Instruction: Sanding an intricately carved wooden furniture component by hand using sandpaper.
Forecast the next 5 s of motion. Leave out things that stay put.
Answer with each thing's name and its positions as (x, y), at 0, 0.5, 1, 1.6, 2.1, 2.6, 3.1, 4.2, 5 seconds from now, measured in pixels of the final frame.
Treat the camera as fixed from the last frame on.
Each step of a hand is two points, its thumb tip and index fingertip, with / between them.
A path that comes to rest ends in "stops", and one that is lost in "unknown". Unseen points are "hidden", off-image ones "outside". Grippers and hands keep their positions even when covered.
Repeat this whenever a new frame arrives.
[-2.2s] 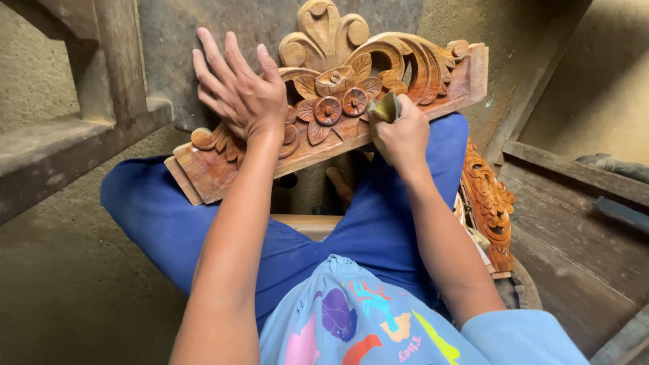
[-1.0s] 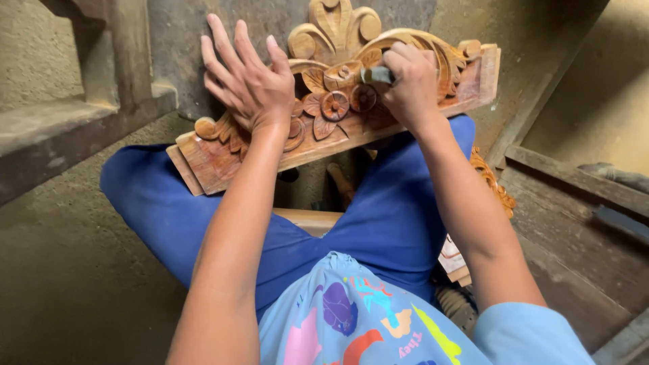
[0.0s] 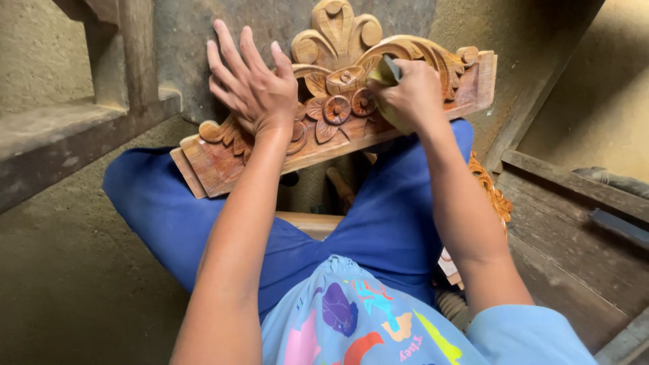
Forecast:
yellow sandpaper sheet: (385, 75) (394, 57) (408, 56) (427, 77) (437, 100) (440, 86) (379, 100) (352, 120) (360, 150)
left hand: (273, 49)/(243, 31) (274, 50)/(243, 32) (275, 51)/(244, 32) (274, 53)/(245, 33) (272, 54)/(244, 35) (269, 52)/(256, 38) stops
right hand: (375, 80)/(385, 91) (371, 64)/(382, 68) (384, 65)/(397, 63) (399, 90)/(413, 86) (421, 82)/(438, 79) (433, 112)/(432, 92) (374, 135)/(364, 106) (351, 154)/(338, 117) (352, 174)/(349, 140)

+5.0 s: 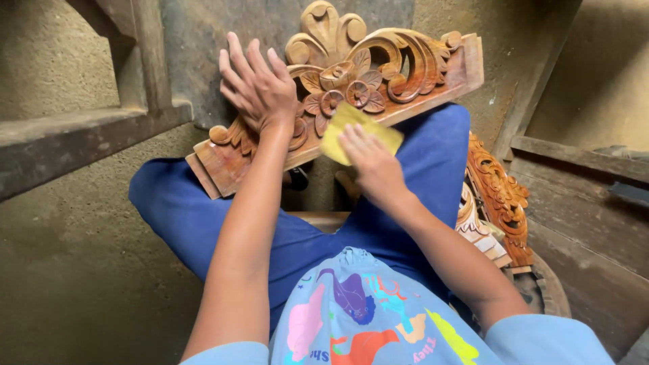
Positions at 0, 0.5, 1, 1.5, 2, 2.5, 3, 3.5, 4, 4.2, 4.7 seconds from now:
yellow sandpaper sheet: (357, 135) (375, 88) (351, 104) (339, 101) (350, 178) (274, 74) (263, 72) (270, 67) (264, 78) (270, 92) (271, 90)
carved wooden floral crest panel: (333, 102) (332, 110) (329, 110) (327, 105) (334, 109) (321, 115) (318, 102) stops
left hand: (270, 59)/(253, 47) (269, 60)/(252, 51) (266, 61)/(250, 50) (262, 59)/(246, 48) (353, 175)/(342, 145) (296, 102)/(300, 83) (305, 113)/(295, 83) (304, 105)/(297, 76) (298, 95)/(297, 88) (302, 103)/(299, 99) (302, 107)/(305, 102)
right hand: (353, 159)/(345, 127) (374, 123)/(369, 93) (362, 129)/(358, 112) (339, 126)/(330, 99) (351, 172)/(350, 173) (351, 80)/(367, 56) (349, 69)/(365, 44) stops

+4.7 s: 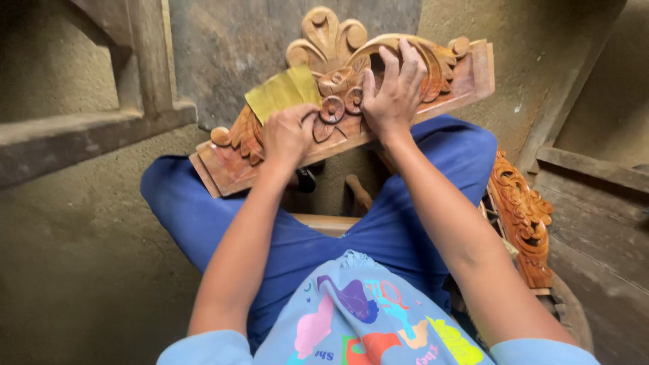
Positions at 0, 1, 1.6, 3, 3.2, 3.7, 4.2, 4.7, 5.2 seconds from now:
yellow sandpaper sheet: (283, 94) (286, 88) (284, 135) (363, 151) (427, 132) (490, 103) (437, 66) (387, 54) (379, 52)
carved wooden floral crest panel: (333, 108) (336, 105) (334, 107) (333, 116) (333, 115) (346, 108) (339, 105) (344, 103) (339, 100)
left hand: (312, 111)/(316, 107) (322, 103)/(321, 105) (316, 147)/(313, 151) (318, 154)/(287, 119) (331, 149)/(316, 111) (351, 130)/(340, 89) (321, 89)/(301, 63) (315, 38)/(291, 18) (311, 34)/(287, 10)
right hand: (366, 72)/(382, 48) (366, 71)/(382, 48) (370, 70)/(385, 47) (349, 160)/(334, 130) (403, 145)/(403, 108) (466, 117)/(483, 93) (412, 94)/(411, 70) (368, 73)/(356, 61) (363, 65)/(355, 57)

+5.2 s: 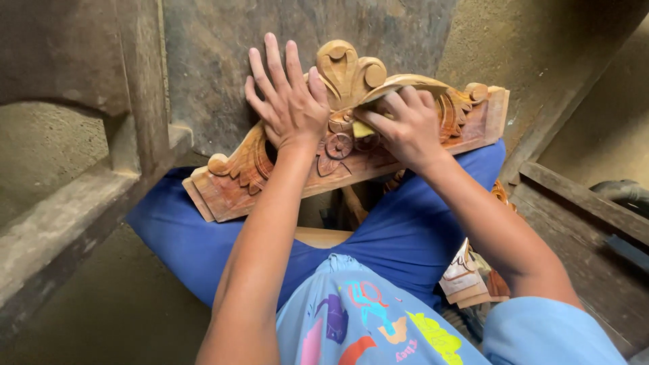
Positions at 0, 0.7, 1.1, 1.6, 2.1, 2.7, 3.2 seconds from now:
yellow sandpaper sheet: (387, 103) (444, 64) (424, 69) (418, 61) (412, 69) (439, 65) (456, 120)
right hand: (369, 115)/(361, 105) (447, 95)/(438, 82) (388, 82)/(402, 77) (376, 86)/(374, 82) (377, 92)/(369, 90) (405, 85)/(395, 79) (430, 136)/(425, 118)

